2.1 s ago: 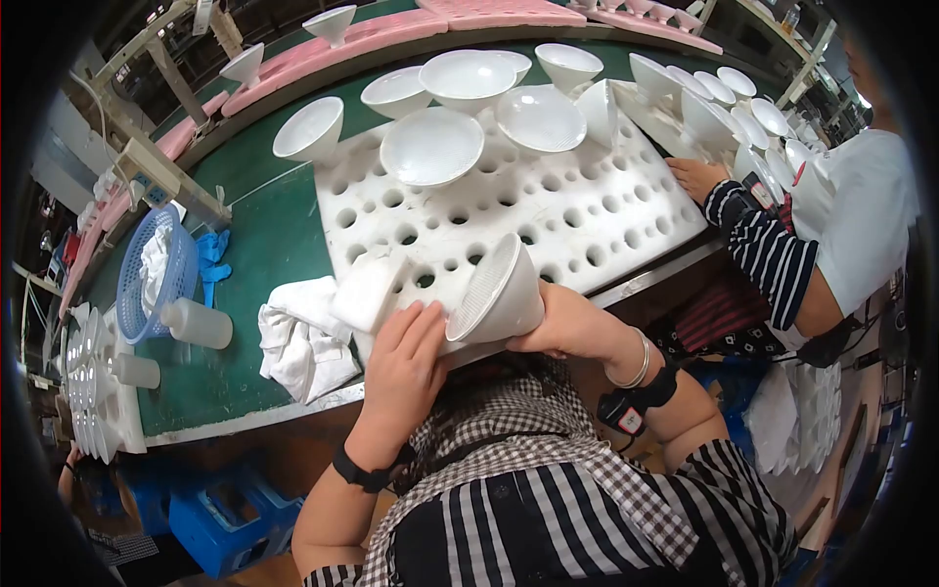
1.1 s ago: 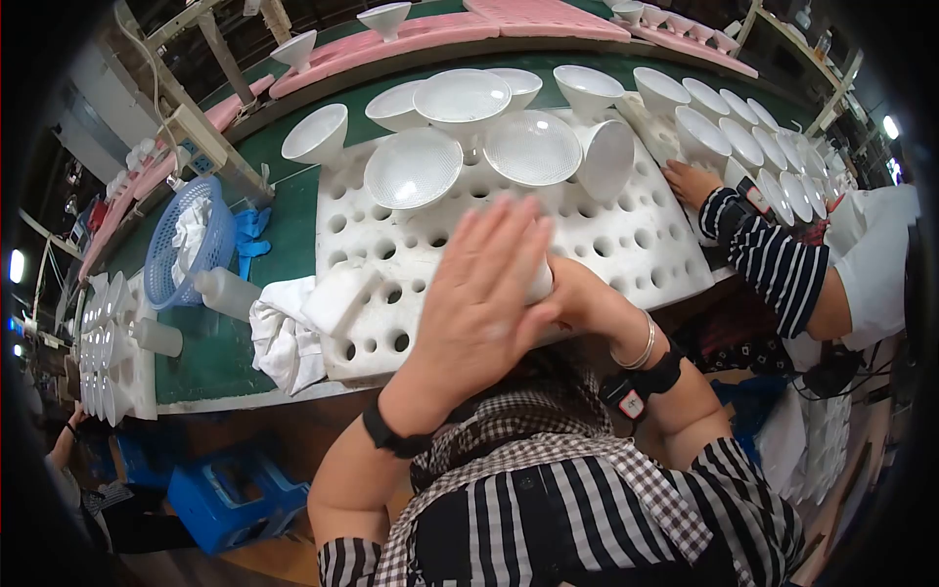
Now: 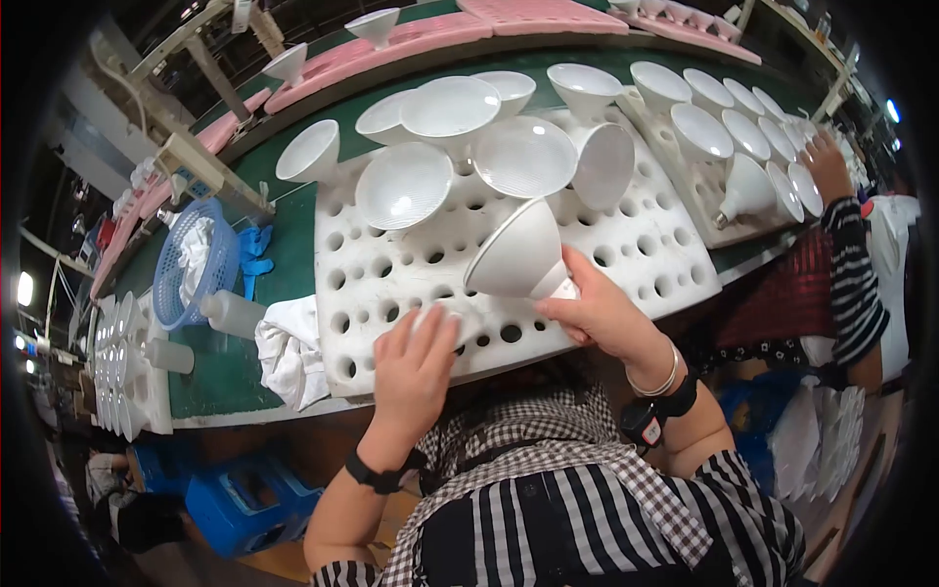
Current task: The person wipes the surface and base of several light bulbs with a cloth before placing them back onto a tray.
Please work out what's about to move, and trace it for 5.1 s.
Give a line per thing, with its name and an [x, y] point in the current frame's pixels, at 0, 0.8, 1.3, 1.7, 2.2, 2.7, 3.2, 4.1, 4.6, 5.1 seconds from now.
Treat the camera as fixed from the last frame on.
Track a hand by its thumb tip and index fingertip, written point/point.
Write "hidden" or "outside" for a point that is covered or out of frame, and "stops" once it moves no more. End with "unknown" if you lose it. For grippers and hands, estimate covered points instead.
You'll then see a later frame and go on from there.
white cone-shaped light bulb: [522, 255] [475, 258] [457, 242] [457, 249] [453, 247] [466, 264] [468, 250] stops
white sponge pad: [437, 316] [421, 223] [454, 256] [407, 223] [453, 263] [379, 292] [366, 300] stops
left hand: [449, 355]/[455, 315] [420, 258]/[428, 224] [454, 299]/[460, 262] [400, 251]/[403, 223] [463, 314]/[473, 274] [398, 299]/[396, 265] [465, 297]/[457, 258] [468, 315]/[464, 273] [459, 299]/[448, 256] [477, 317]/[467, 270]
right hand: [538, 311]/[528, 266] [516, 311]/[517, 235] [498, 291]/[507, 259] [489, 292]/[493, 248] [495, 295]/[499, 251] [510, 312]/[514, 261] [508, 297]/[512, 251] [505, 317]/[511, 260] [504, 321]/[507, 264] [506, 314]/[511, 257]

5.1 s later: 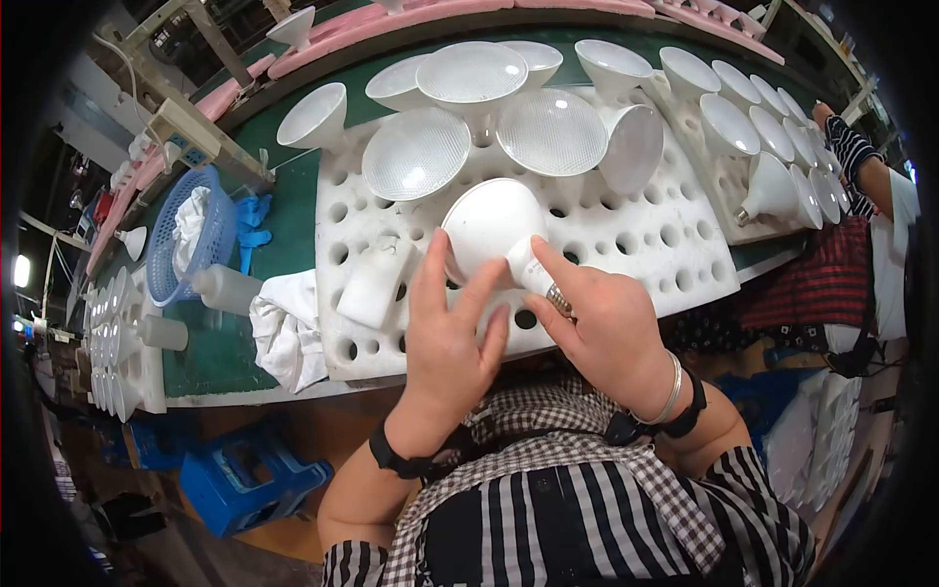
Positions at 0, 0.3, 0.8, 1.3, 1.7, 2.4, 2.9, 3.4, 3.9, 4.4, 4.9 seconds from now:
white cone-shaped light bulb: [497, 235] [496, 236] [498, 238] [497, 237] [486, 234] [541, 246] [540, 248] [536, 250] [531, 249] [517, 238] [495, 236]
white sponge pad: [374, 282] [374, 282] [383, 268] [337, 207] [366, 244] [388, 287] [388, 287] [388, 287] [388, 287] [388, 287] [362, 267]
translucent squeeze bottle with bent spout: [227, 289] [227, 289] [227, 289] [227, 289] [227, 289] [227, 289] [201, 323] [340, 363] [267, 325] [227, 277] [228, 278]
left hand: [496, 305]/[490, 253] [497, 303]/[489, 251] [403, 300]/[389, 256] [358, 257]/[347, 207] [387, 282]/[381, 245] [236, 314]/[197, 308] [211, 321]/[190, 305] [353, 383]/[336, 338] [276, 338]/[254, 296] [230, 284]/[191, 280] [374, 283]/[351, 263]
right hand: [531, 306]/[541, 243] [530, 309]/[540, 246] [536, 306]/[545, 244] [543, 291]/[548, 236] [543, 288]/[540, 238] [586, 292]/[583, 249] [581, 298]/[583, 255] [578, 303]/[580, 258] [576, 302]/[579, 253] [570, 287]/[570, 237] [537, 288]/[545, 237]

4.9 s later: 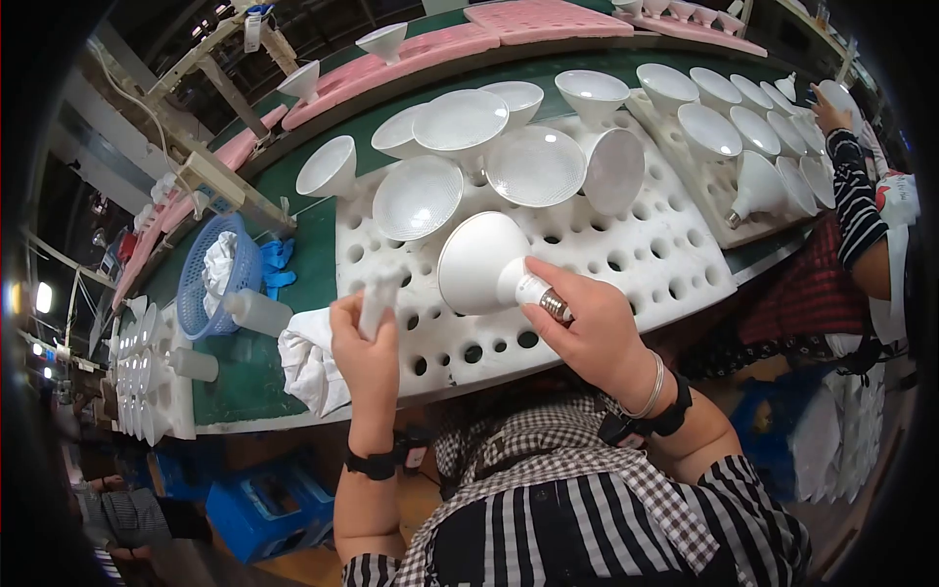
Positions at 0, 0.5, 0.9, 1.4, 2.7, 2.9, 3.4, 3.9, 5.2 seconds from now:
white cone-shaped light bulb: [489, 266] [482, 264] [487, 257] [472, 262] [468, 314] [472, 314] [484, 311] [488, 321] [490, 291]
white sponge pad: [379, 301] [391, 226] [391, 252] [499, 266] [420, 323] [419, 331] [382, 271] [437, 278] [441, 287]
left hand: [390, 314]/[368, 297] [409, 259]/[393, 221] [417, 288]/[403, 246] [497, 318]/[515, 274] [438, 366]/[420, 328] [429, 369]/[412, 333] [389, 307]/[379, 271] [443, 322]/[444, 286] [440, 334]/[444, 298]
right hand: [528, 308]/[533, 263] [525, 300]/[527, 260] [532, 285]/[535, 254] [523, 294]/[538, 269] [527, 320]/[538, 299] [530, 317]/[535, 306] [540, 347]/[546, 315] [535, 366]/[534, 322] [539, 332]/[534, 291]

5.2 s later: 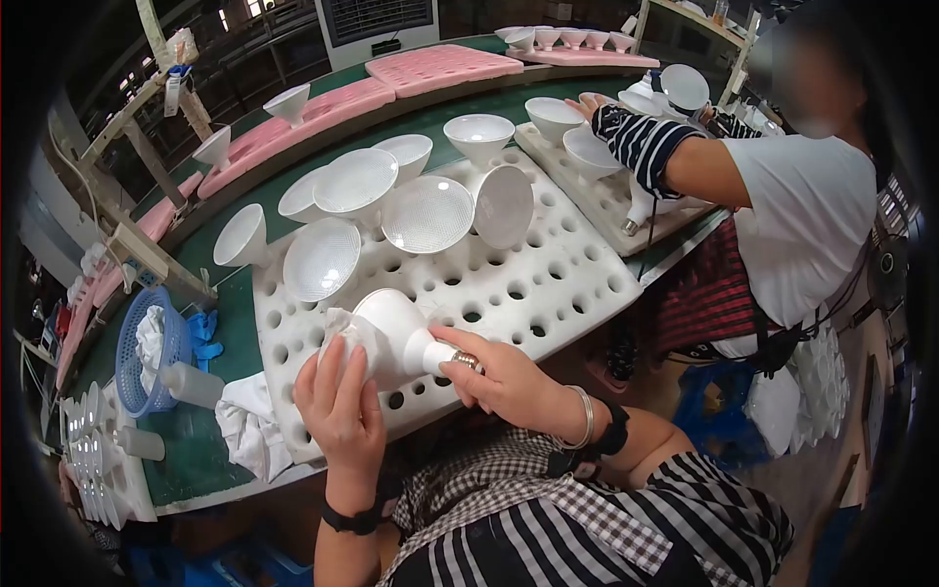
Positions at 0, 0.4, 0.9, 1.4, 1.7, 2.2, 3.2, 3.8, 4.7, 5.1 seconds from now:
white cone-shaped light bulb: [396, 338] [381, 337] [379, 323] [374, 351] [378, 368] [369, 349] [374, 348] [376, 350] [379, 357] [415, 359]
white sponge pad: [352, 340] [393, 335] [363, 346] [361, 320] [346, 330] [321, 325] [279, 329] [280, 355] stops
white cloth: [254, 426] [254, 426] [254, 426] [254, 426] [254, 426] [254, 426] [254, 426] [254, 426] [386, 306] [448, 342]
left hand: [359, 385]/[356, 350] [383, 373]/[378, 337] [364, 380]/[363, 350] [379, 366]/[380, 334] [358, 382]/[347, 347] [332, 364]/[331, 331] [291, 365]/[274, 333] [281, 383]/[253, 351] [355, 309]/[358, 305] [431, 374]/[422, 337]
right hand: [446, 368]/[438, 332] [440, 397]/[421, 343] [430, 352]/[427, 314] [447, 387]/[413, 375] [421, 401]/[412, 362] [435, 394]/[410, 360] [430, 390]/[416, 336] [434, 396]/[416, 344] [414, 383]/[405, 341] [443, 406]/[422, 364]

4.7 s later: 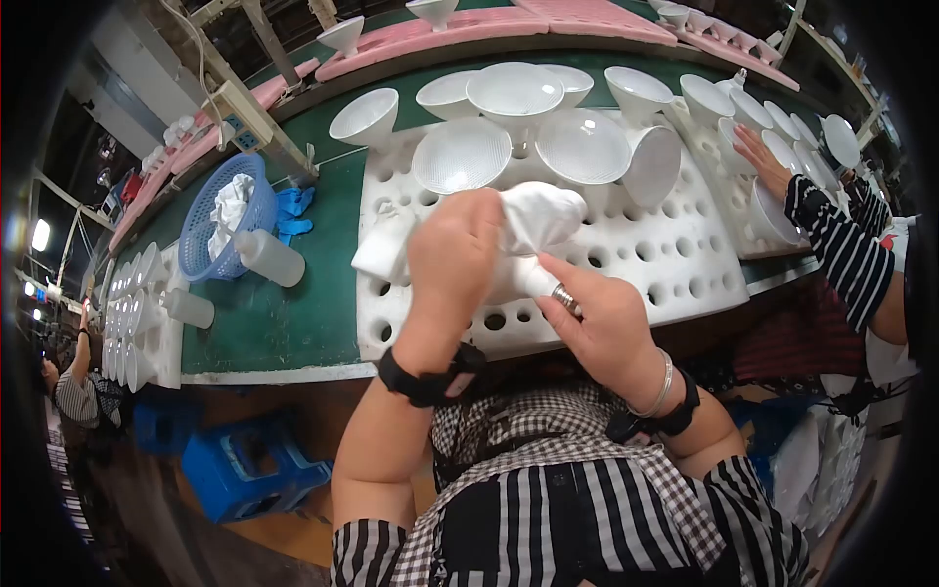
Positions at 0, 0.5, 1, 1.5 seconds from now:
white cone-shaped light bulb: [514, 270] [547, 284] [577, 298] [548, 268]
white cloth: [531, 220] [596, 282] [552, 293] [697, 328]
left hand: [502, 212]/[502, 211] [563, 304]/[569, 262] [528, 242]/[545, 233] [607, 355]/[647, 329]
right hand: [543, 308]/[547, 261] [556, 342]/[551, 292] [556, 334]/[568, 290] [617, 308]/[589, 276]

